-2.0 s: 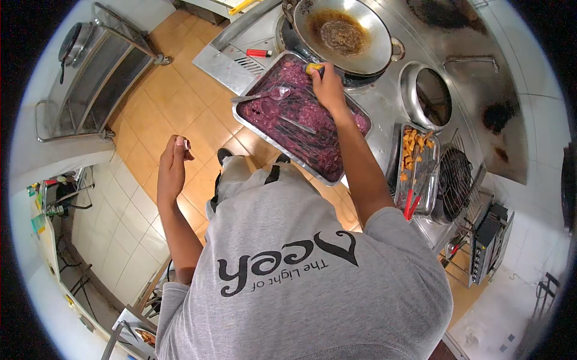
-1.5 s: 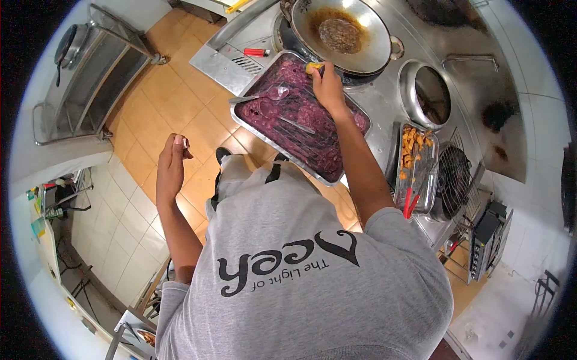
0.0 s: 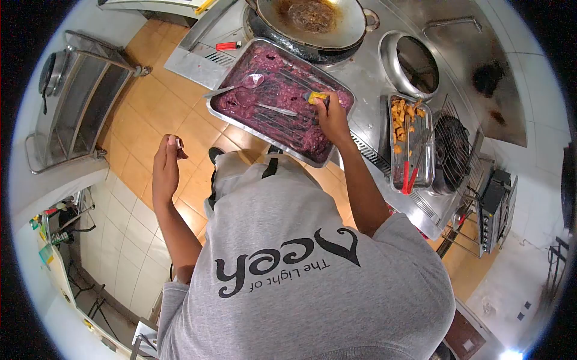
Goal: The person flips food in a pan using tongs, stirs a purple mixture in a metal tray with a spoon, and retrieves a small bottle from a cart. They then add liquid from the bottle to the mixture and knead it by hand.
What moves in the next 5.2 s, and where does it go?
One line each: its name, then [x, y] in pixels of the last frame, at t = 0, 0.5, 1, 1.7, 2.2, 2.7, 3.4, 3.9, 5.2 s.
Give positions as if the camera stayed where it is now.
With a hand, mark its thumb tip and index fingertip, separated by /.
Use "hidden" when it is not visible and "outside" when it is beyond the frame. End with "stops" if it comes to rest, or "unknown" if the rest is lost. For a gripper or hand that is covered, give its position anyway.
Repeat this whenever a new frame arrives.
small bottle with yellow label: [316, 98] [358, 106] [364, 119] [365, 107] [340, 143] [344, 142] [88, 203] [61, 228] [35, 247]
small white bottle cap: [179, 143] [187, 142] [196, 140] [194, 141] [201, 138] [204, 138] [81, 208] [54, 238] [34, 247]
left hand: [172, 137]/[181, 147] [180, 137]/[188, 146] [190, 134]/[197, 144] [187, 134]/[194, 145] [194, 130]/[201, 141] [204, 136]/[208, 138] [83, 212]/[82, 205] [55, 237]/[51, 233] [34, 248]/[32, 241]
right hand: [317, 101]/[323, 95] [358, 107]/[366, 106] [367, 123]/[372, 121] [366, 109]/[371, 107] [340, 147]/[346, 140] [358, 142]/[345, 144] [86, 198]/[92, 200] [59, 220]/[62, 230] [34, 241]/[37, 248]

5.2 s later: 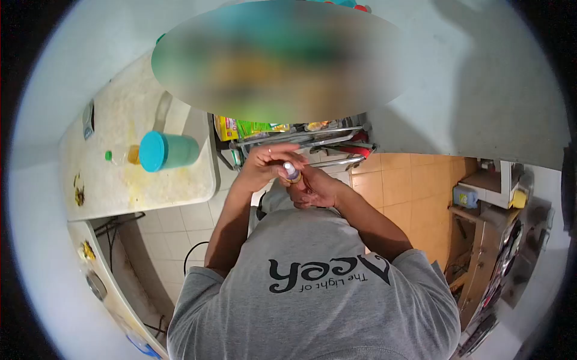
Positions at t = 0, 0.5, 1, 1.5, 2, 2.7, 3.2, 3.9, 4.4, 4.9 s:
small bottle with yellow label: [294, 175] [285, 131] hidden hidden hidden hidden hidden hidden hidden hidden
small white bottle cap: [288, 167] [274, 115] hidden hidden hidden hidden hidden hidden hidden hidden
left hand: [289, 172]/[295, 146] [280, 123]/[283, 115] [259, 87]/[256, 81] [374, 166]/[366, 165] [476, 219]/[473, 216] [502, 260]/[503, 257] [501, 260]/[503, 257] [498, 256]/[498, 254] stops
right hand: [297, 153]/[288, 182] [312, 151]/[290, 166] [394, 238]/[383, 234] [454, 284]/[453, 278] [472, 282]/[470, 278] [497, 273]/[497, 271] [494, 268]/[494, 266] [500, 271]/[500, 270] [503, 256]/[504, 255] [506, 257]/[506, 255]

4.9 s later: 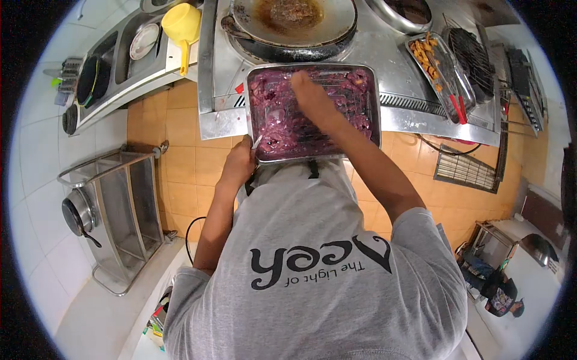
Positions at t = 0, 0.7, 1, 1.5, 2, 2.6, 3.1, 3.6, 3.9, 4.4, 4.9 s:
metal tray of purple mixture: [313, 112] [311, 113] [312, 113] [324, 110] [355, 101] [370, 90] [374, 86] stops
metal spoon: [262, 133] [261, 138] [260, 136] [282, 141] [337, 140] [370, 135] [354, 71] [369, 70] [372, 89] [365, 65] [373, 93]
metal utensil with slim handle: hidden hidden hidden [389, 77] [398, 59] [400, 79] [402, 96] [405, 90] [415, 95] [402, 94] [395, 51]
left hand: [252, 151]/[250, 146] [250, 153]/[249, 149] [247, 151]/[251, 144] [269, 155]/[272, 144] [335, 158]/[329, 150] [367, 153]/[356, 143] [351, 86]/[355, 76] [356, 80]/[365, 71] [354, 91]/[366, 87] [352, 74]/[362, 66] [360, 97]/[371, 92]
right hand: [297, 88]/[296, 83] [313, 91]/[312, 88] [298, 95]/[296, 93] [398, 88]/[398, 83] [405, 69]/[405, 64] [401, 81]/[397, 76] [412, 104]/[409, 97] [415, 102]/[413, 95] [423, 101]/[423, 95] [411, 106]/[410, 97] [401, 60]/[401, 55]

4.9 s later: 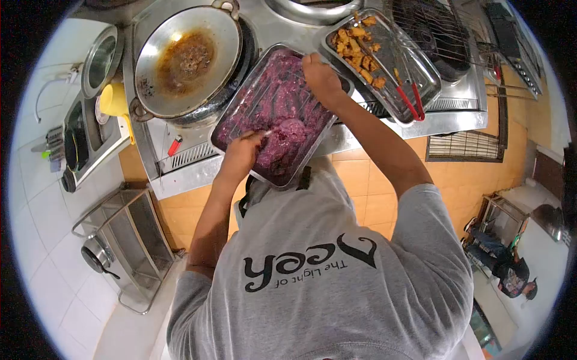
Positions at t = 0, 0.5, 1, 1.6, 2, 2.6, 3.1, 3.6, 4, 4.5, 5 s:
metal spoon: [269, 133] [217, 136] [220, 138] [227, 143] [203, 154] [189, 162] [215, 139] [242, 140] [255, 151] [241, 148] [253, 152]
metal utensil with slim handle: [299, 61] [270, 120] [265, 122] [260, 132] [253, 105] [243, 118] [273, 137] [292, 140] [284, 153] [295, 129] [291, 137]
left hand: [253, 145]/[266, 133] [205, 148]/[208, 138] [214, 147]/[215, 142] [217, 150]/[218, 144] [194, 162]/[194, 155] [181, 175]/[181, 169] [209, 149]/[208, 142] [232, 151]/[234, 145] [243, 155]/[247, 150] [231, 153]/[234, 148] [244, 157]/[246, 150]
right hand: [309, 70]/[310, 63] [289, 117]/[286, 112] [282, 122]/[280, 118] [277, 131]/[275, 128] [273, 106]/[271, 99] [262, 117]/[260, 111] [295, 136]/[288, 129] [313, 145]/[306, 136] [305, 156]/[300, 150] [315, 129]/[309, 122] [309, 139]/[305, 133]

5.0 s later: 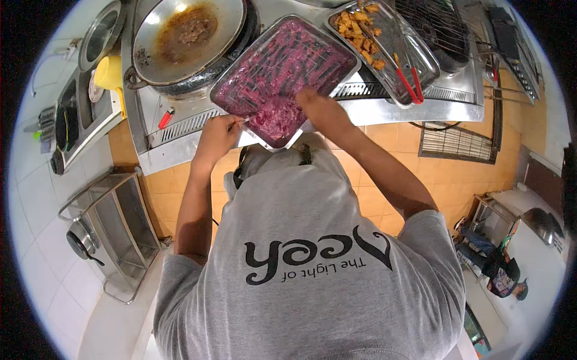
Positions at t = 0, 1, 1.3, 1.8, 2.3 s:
metal spoon: [248, 120] [258, 114] [234, 99] [259, 73] [283, 99]
metal utensil with slim handle: [290, 101] [308, 89] [314, 109] [322, 113] [327, 105]
left hand: [239, 124]/[241, 118] [245, 119]/[247, 113] [226, 102]/[224, 101] [254, 76]/[251, 78] [278, 101]/[275, 101]
right hand: [308, 109]/[304, 102] [324, 95]/[321, 89] [324, 111]/[321, 101] [336, 111]/[338, 104] [408, 86]/[415, 69]

